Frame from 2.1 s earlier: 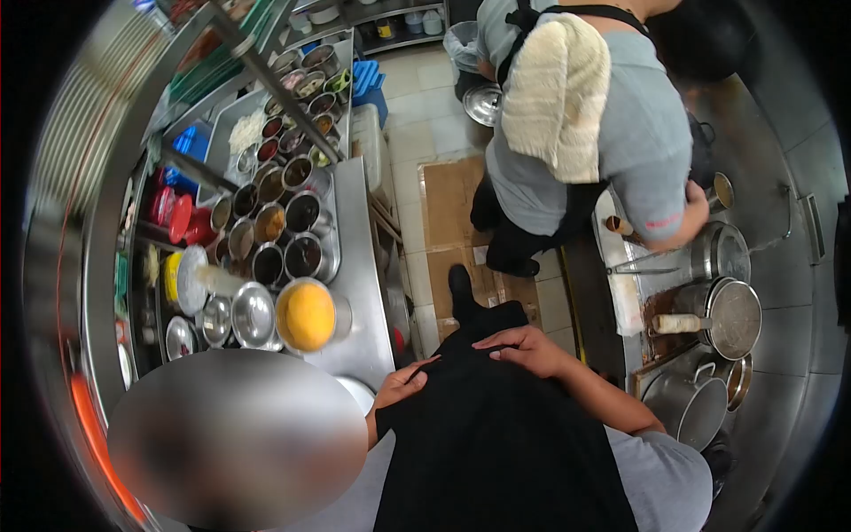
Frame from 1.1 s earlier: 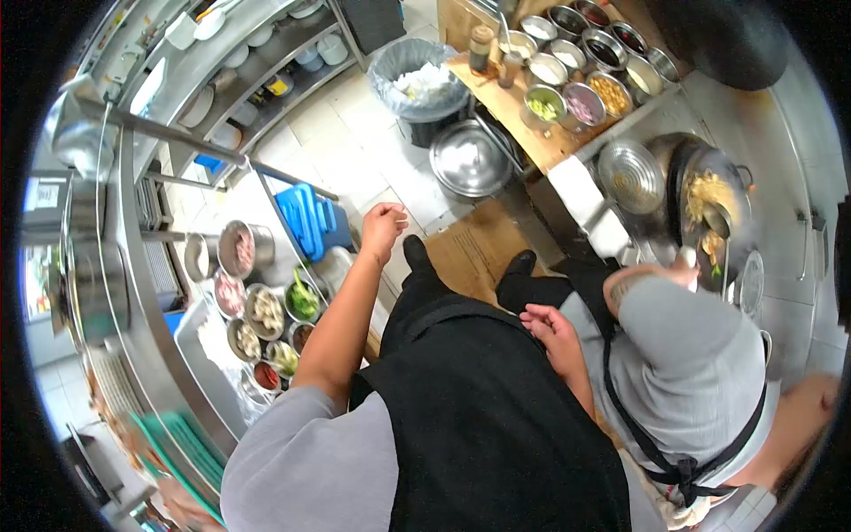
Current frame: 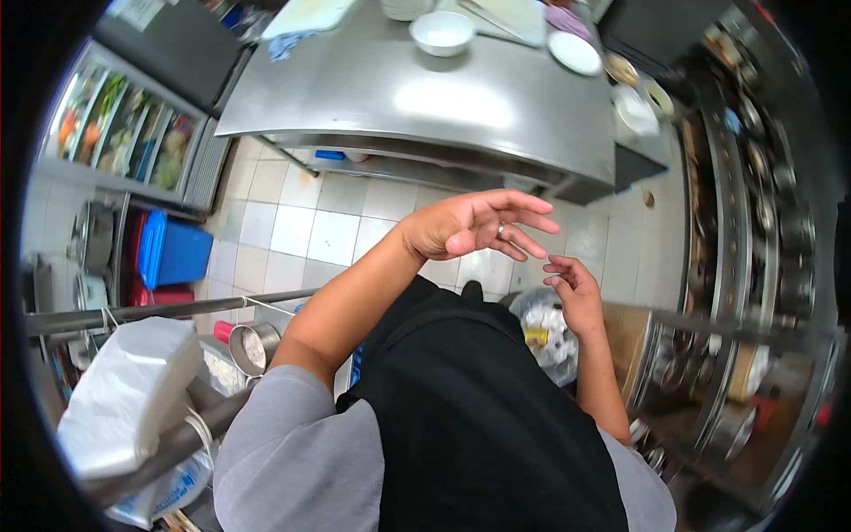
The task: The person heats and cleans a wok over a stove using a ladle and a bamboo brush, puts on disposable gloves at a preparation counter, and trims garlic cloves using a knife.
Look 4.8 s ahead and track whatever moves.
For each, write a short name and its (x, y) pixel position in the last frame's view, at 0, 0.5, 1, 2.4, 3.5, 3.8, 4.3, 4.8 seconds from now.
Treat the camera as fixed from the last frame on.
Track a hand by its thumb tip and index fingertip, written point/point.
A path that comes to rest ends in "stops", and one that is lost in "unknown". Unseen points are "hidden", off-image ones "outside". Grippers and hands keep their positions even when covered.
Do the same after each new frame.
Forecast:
left hand: (455, 242)/(547, 208) (308, 174)/(336, 124) (204, 207)/(231, 158) (132, 347)/(130, 352) (153, 433)/(158, 432) (156, 433)/(159, 432) (151, 427)/(152, 425) (154, 433)/(156, 432)
right hand: (553, 281)/(551, 261) (373, 133)/(367, 123) (256, 128)/(248, 129) (113, 284)/(113, 285) (117, 405)/(120, 408) (120, 411)/(123, 410) (124, 411)/(127, 409) (129, 381)/(131, 377)

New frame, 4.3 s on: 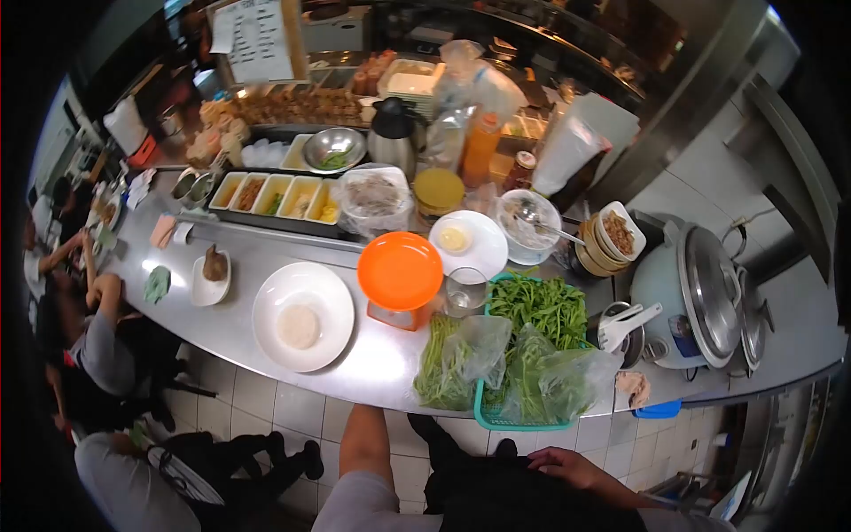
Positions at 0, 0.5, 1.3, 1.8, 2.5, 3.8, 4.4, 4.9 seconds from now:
round white tub of gloves: hidden hidden (584, 461) (625, 400) (638, 404) (639, 400) (575, 464) (409, 433)
clear plastic glove: hidden hidden hidden hidden hidden (636, 398) (555, 496) (434, 464)
left hand: (363, 335)/(366, 331) (356, 359)/(357, 355) (572, 477)/(564, 476) (615, 409)/(602, 414) (633, 408)/(637, 400) (641, 379)/(644, 378) (564, 479)/(549, 489) (408, 446)/(410, 452)
right hand: (540, 470)/(531, 457) (600, 486)/(598, 477) (634, 519)/(626, 492) (621, 522)/(622, 496) (612, 521)/(618, 497) (646, 401)/(655, 387) (591, 455)/(591, 444) (511, 476)/(505, 461)

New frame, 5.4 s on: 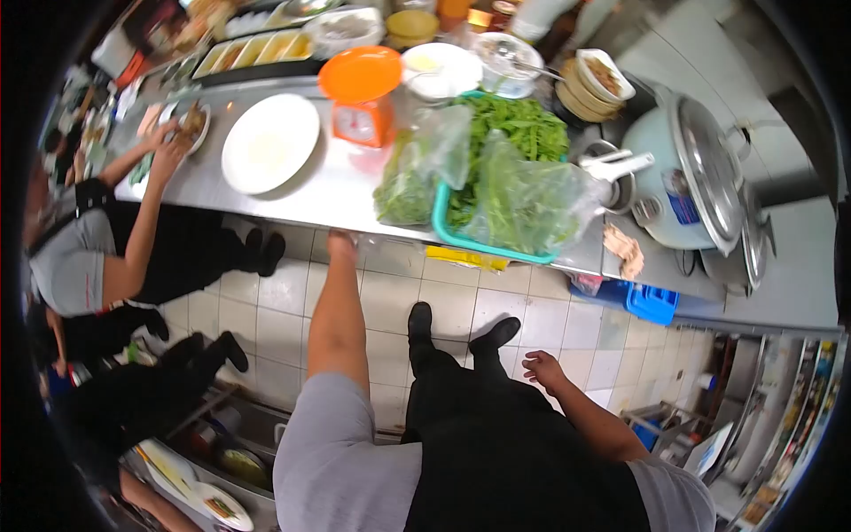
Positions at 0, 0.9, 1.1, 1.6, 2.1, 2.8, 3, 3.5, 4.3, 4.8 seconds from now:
clear plastic glove: (364, 245) (680, 403) (687, 414) (708, 429) (714, 441) (703, 495) (687, 506) (661, 526) outside outside
left hand: (339, 224)/(347, 219) (693, 379)/(690, 382) (689, 365)/(687, 365) (721, 423)/(724, 422) (715, 443)/(712, 442) (710, 489)/(710, 490) (690, 503)/(690, 505) (658, 523)/(657, 525) outside outside
right hand: (522, 363)/(525, 357) (681, 418)/(676, 411) (685, 427)/(680, 428) (705, 432)/(703, 431) (713, 448)/(711, 450) (695, 504)/(696, 504) (683, 507)/(682, 509) (665, 526)/(663, 528) outside outside

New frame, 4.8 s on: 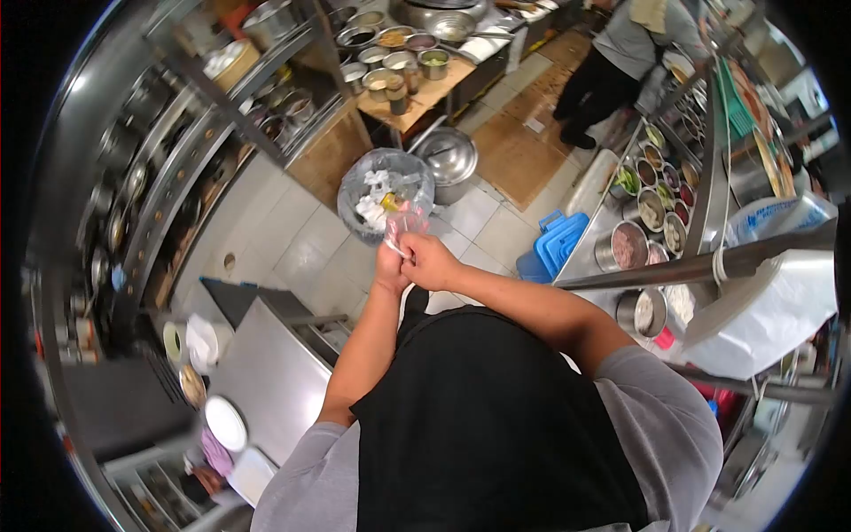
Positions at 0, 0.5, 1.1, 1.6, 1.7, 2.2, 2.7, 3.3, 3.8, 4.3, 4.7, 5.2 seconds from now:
clear plastic glove: (403, 231) (398, 184) (379, 179) (388, 156) (400, 156) (393, 157) (395, 151) (372, 144) (387, 151) (372, 158) (386, 168) (377, 152)
left hand: (394, 220)/(413, 208) (394, 165)/(423, 174) (349, 150)/(397, 152) (379, 141)/(412, 134) (391, 141)/(417, 136) (397, 133)/(414, 141) (402, 125)/(417, 137) (360, 113)/(388, 109) (419, 139)/(415, 151) (406, 158)/(405, 162) (407, 180)/(406, 176) (427, 199)/(421, 190)
right hand: (406, 262)/(412, 257) (381, 209)/(387, 206) (453, 157)/(460, 158) (368, 192)/(377, 188) (373, 191)/(383, 188) (385, 182)/(395, 177) (372, 184)/(377, 181) (371, 186)/(371, 177) (388, 157)/(391, 149) (361, 170)/(364, 161) (387, 163)/(393, 163) (372, 195)/(377, 191)

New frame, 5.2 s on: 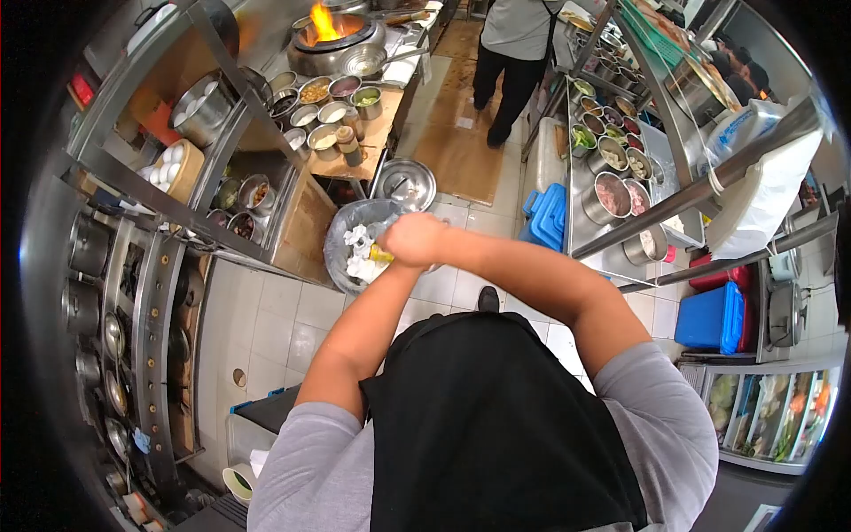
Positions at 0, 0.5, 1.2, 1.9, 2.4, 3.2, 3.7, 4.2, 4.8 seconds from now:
clear plastic glove: (386, 208) (375, 192) (359, 181) (445, 115) (478, 45) outside outside outside hidden
left hand: (439, 233)/(425, 227) (366, 143)/(386, 144) (312, 146)/(360, 113) (413, 72)/(461, 61) (470, 12)/(492, 9) outside outside outside outside
right hand: (400, 252)/(401, 245) (393, 228)/(403, 208) (385, 270)/(394, 263) (473, 108)/(465, 102) (494, 49)/(487, 46) outside/(513, 2) outside outside/(574, 3) outside

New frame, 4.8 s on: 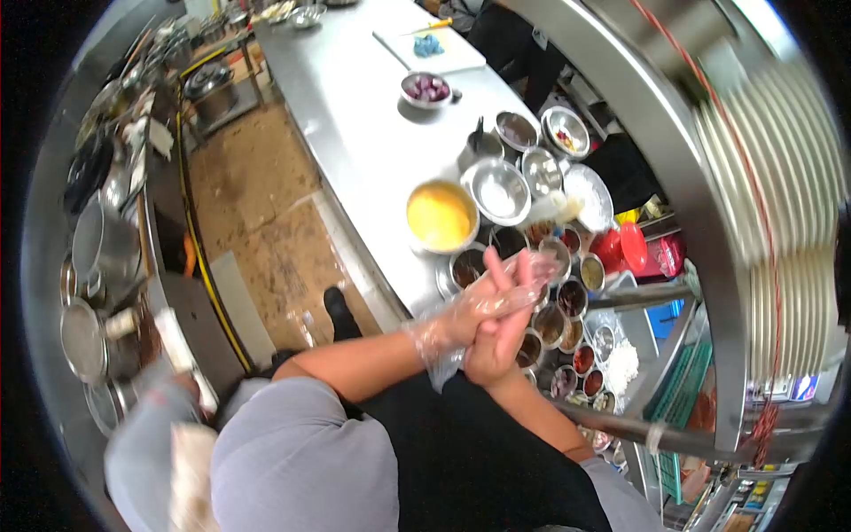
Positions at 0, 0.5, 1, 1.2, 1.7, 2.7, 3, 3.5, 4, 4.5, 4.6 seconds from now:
small knife with yellow handle: hidden hidden (275, 9) (275, 9) (275, 9) (279, 10) (280, 14) (274, 1) (281, 5) outside outside
steel bowl of unpeeled garlic: (277, 12) (277, 12) (277, 12) (277, 12) (277, 12) (277, 12) (277, 12) (274, 9) (272, 3) outside outside
left hand: (527, 289)/(542, 259) (247, 113)/(251, 128) (207, 114)/(209, 135) (193, 80)/(194, 96) (167, 51)/(175, 50) (219, 32)/(226, 27) (249, 4)/(253, 4) (272, 9)/(277, 7) outside outside outside
right hand: (489, 321)/(525, 257) (329, 166)/(332, 144) (248, 134)/(247, 128) (210, 104)/(209, 96) (165, 54)/(168, 54) (280, 13)/(282, 18) (281, 18)/(281, 22) (271, 7)/(279, 5) (275, 12)/(281, 11) outside outside

